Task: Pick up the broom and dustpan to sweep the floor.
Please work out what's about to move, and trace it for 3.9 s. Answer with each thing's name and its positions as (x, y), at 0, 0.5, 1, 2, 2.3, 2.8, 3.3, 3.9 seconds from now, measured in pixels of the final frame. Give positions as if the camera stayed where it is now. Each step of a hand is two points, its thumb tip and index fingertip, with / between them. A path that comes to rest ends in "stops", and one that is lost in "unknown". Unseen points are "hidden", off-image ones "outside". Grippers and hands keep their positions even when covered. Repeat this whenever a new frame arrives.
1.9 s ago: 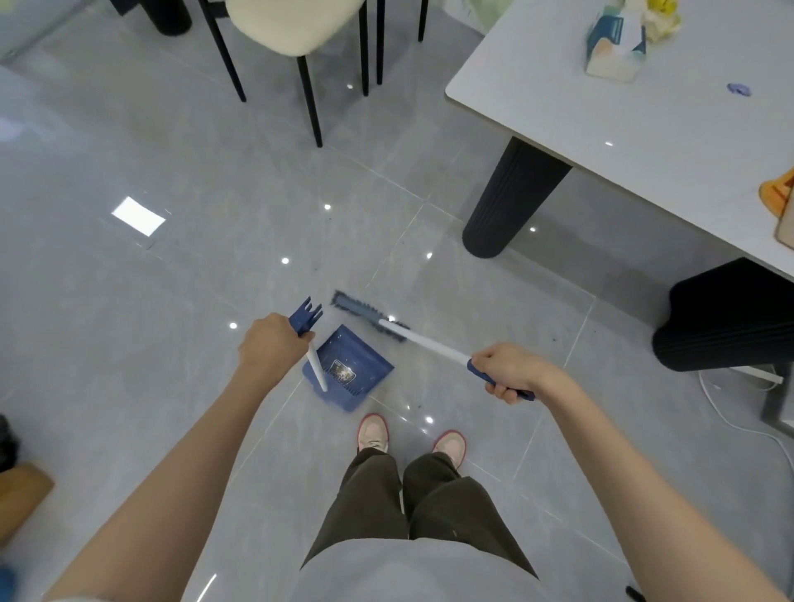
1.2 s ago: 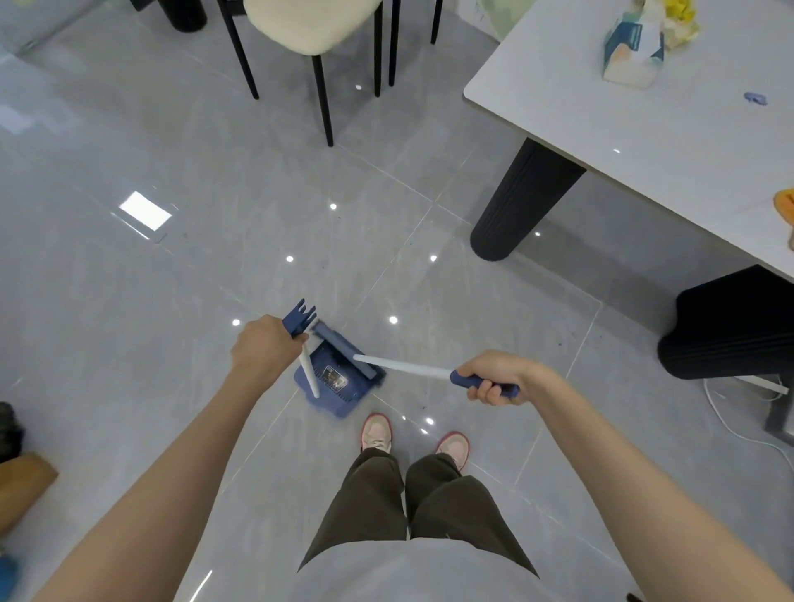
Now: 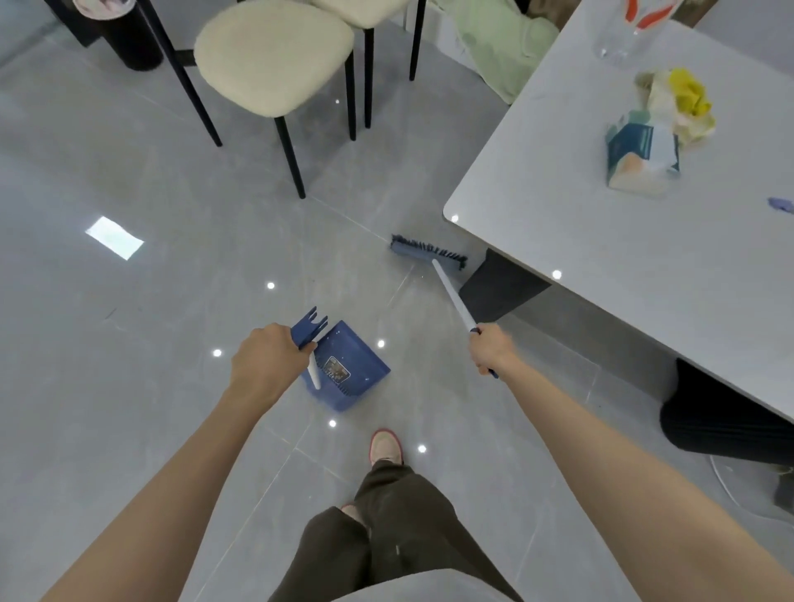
blue broom with white handle: (449, 287) (421, 326) (397, 321) (335, 335) (352, 307) (374, 352) (359, 417) outside
blue long-handled dustpan: (337, 366) (344, 337) (325, 350) (264, 353) (272, 345) (282, 347) (288, 383) (324, 550)
left hand: (305, 341)/(290, 361) (304, 310)/(289, 327) (290, 320)/(273, 336) (220, 331)/(204, 350) (240, 327)/(218, 346) (258, 309)/(235, 318) (270, 353)/(239, 365) (305, 506)/(275, 500)
right hand: (481, 338)/(475, 346) (468, 377)/(456, 383) (468, 364)/(474, 360) (415, 346)/(415, 343) (427, 339)/(420, 346) (408, 429)/(398, 429) (395, 528)/(404, 523) outside

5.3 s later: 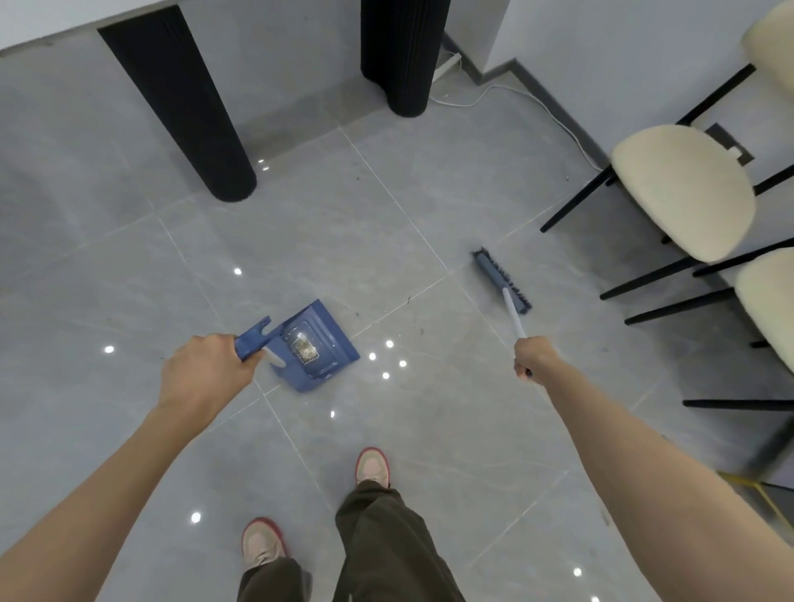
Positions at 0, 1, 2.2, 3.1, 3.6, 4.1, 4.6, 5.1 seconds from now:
blue broom with white handle: (511, 308) (376, 350) (281, 390) outside outside outside outside outside
blue long-handled dustpan: (304, 346) (271, 413) (172, 512) outside outside outside outside outside
left hand: (256, 352)/(230, 376) (227, 393)/(205, 415) (101, 539)/(67, 597) outside outside outside outside outside
right hand: (525, 356)/(520, 362) (438, 389)/(439, 399) (354, 420)/(347, 433) outside outside outside outside outside

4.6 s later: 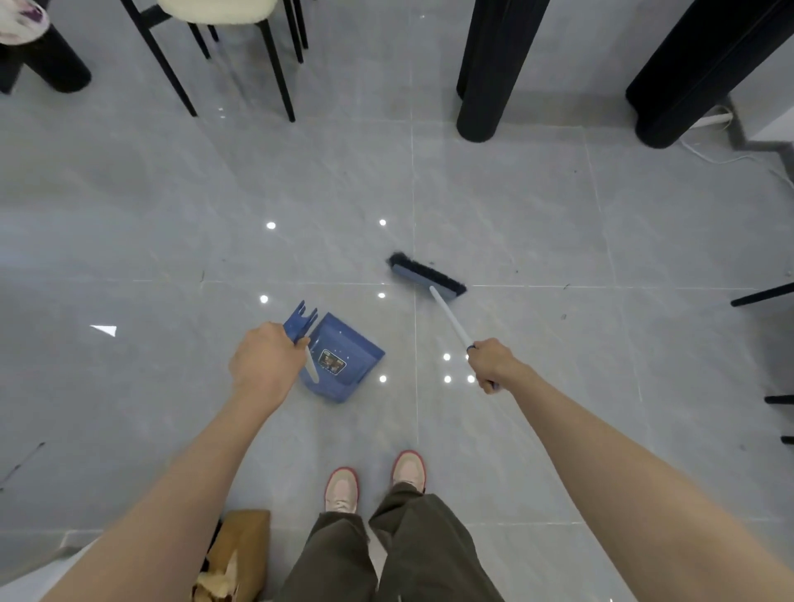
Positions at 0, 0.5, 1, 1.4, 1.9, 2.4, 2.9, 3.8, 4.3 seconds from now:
blue broom with white handle: (447, 310) (378, 376) (438, 415) (382, 459) (359, 403) (314, 437) (298, 340) (392, 96) (402, 5)
blue long-handled dustpan: (334, 357) (313, 382) (294, 447) (298, 453) (268, 452) (242, 458) (211, 397) (267, 99) (289, 2)
left hand: (298, 337)/(288, 353) (280, 360)/(267, 374) (276, 403)/(254, 408) (281, 407)/(260, 406) (229, 420)/(206, 440) (205, 421)/(185, 439) (162, 371)/(150, 391) (229, 77)/(211, 84) outside
right hand: (484, 361)/(476, 368) (466, 420)/(460, 426) (472, 469)/(464, 483) (440, 535)/(435, 541) (424, 469)/(420, 466) (400, 473)/(398, 475) (356, 394)/(356, 399) (418, 136)/(421, 124) (418, 45)/(413, 37)

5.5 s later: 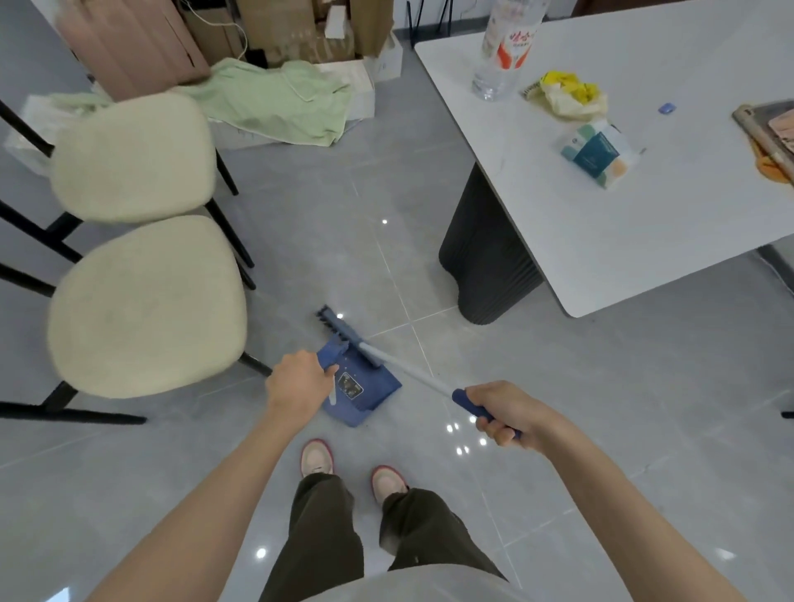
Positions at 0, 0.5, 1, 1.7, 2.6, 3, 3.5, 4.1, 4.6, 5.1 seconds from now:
blue broom with white handle: (402, 366) (406, 272) (333, 291) (350, 125) outside outside outside (608, 15) outside outside
blue long-handled dustpan: (351, 384) (304, 308) (293, 294) (294, 164) outside outside outside outside outside outside
left hand: (334, 364)/(313, 379) (284, 307)/(268, 319) (279, 281)/(267, 295) (271, 145)/(258, 162) outside outside outside outside outside outside
right hand: (470, 399)/(476, 405) (429, 312)/(424, 318) (386, 323)/(382, 323) (374, 163)/(370, 159) outside outside outside (592, 22)/(585, 34) outside (644, 4)/(635, 16)

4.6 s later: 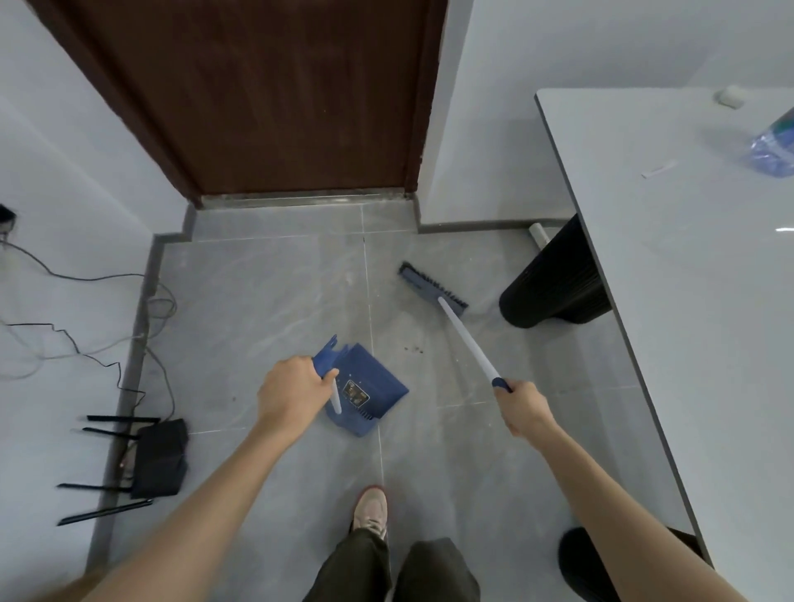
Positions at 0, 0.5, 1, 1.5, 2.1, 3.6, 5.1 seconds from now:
blue broom with white handle: (463, 331) (433, 242) (426, 274) (419, 233) (400, 309) (365, 408) (521, 429)
blue long-handled dustpan: (356, 390) (356, 314) (362, 294) (350, 315) (348, 348) (294, 440) (394, 438)
left hand: (330, 366)/(314, 374) (318, 299)/(306, 313) (328, 272)/(316, 284) (308, 307)/(299, 312) (304, 345)/(292, 351) (239, 437)/(226, 457) (372, 410)/(349, 405)
right hand: (500, 385)/(497, 404) (463, 269)/(464, 282) (501, 276)/(498, 292) (454, 259)/(454, 272) (480, 325)/(472, 333) (449, 425)/(445, 430) (552, 489)/(545, 508)

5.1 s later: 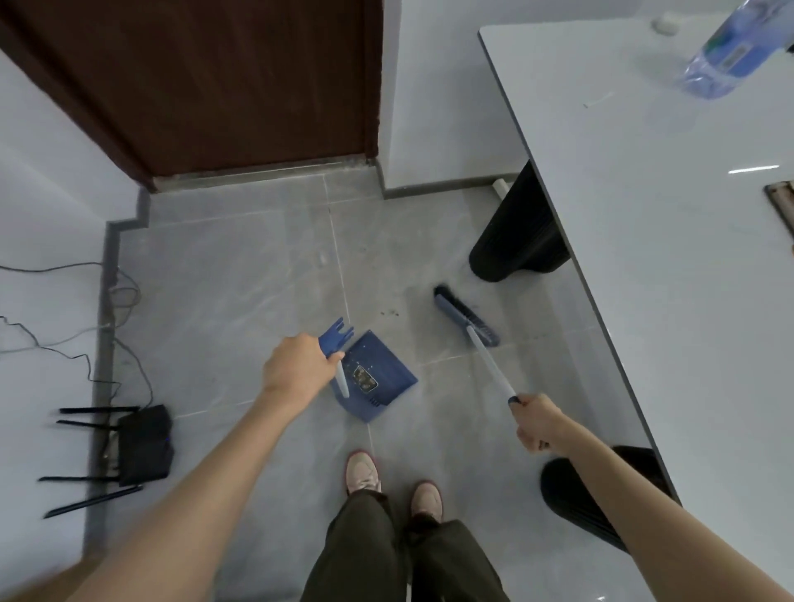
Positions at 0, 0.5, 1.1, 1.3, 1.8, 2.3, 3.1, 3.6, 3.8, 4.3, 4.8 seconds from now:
blue broom with white handle: (485, 355) (481, 395) (570, 472) (542, 515) (581, 519) outside outside outside outside outside outside
blue long-handled dustpan: (365, 376) (385, 383) (449, 459) (463, 478) (441, 561) outside outside outside outside outside outside
left hand: (340, 351)/(318, 351) (356, 368)/(340, 353) (421, 440)/(401, 427) (429, 462)/(404, 453) (406, 569)/(389, 527) outside outside outside outside outside outside
right hand: (516, 405)/(511, 422) (572, 462)/(555, 455) (598, 536)/(582, 538) (608, 585)/outside outside/(612, 592) outside outside outside outside outside outside

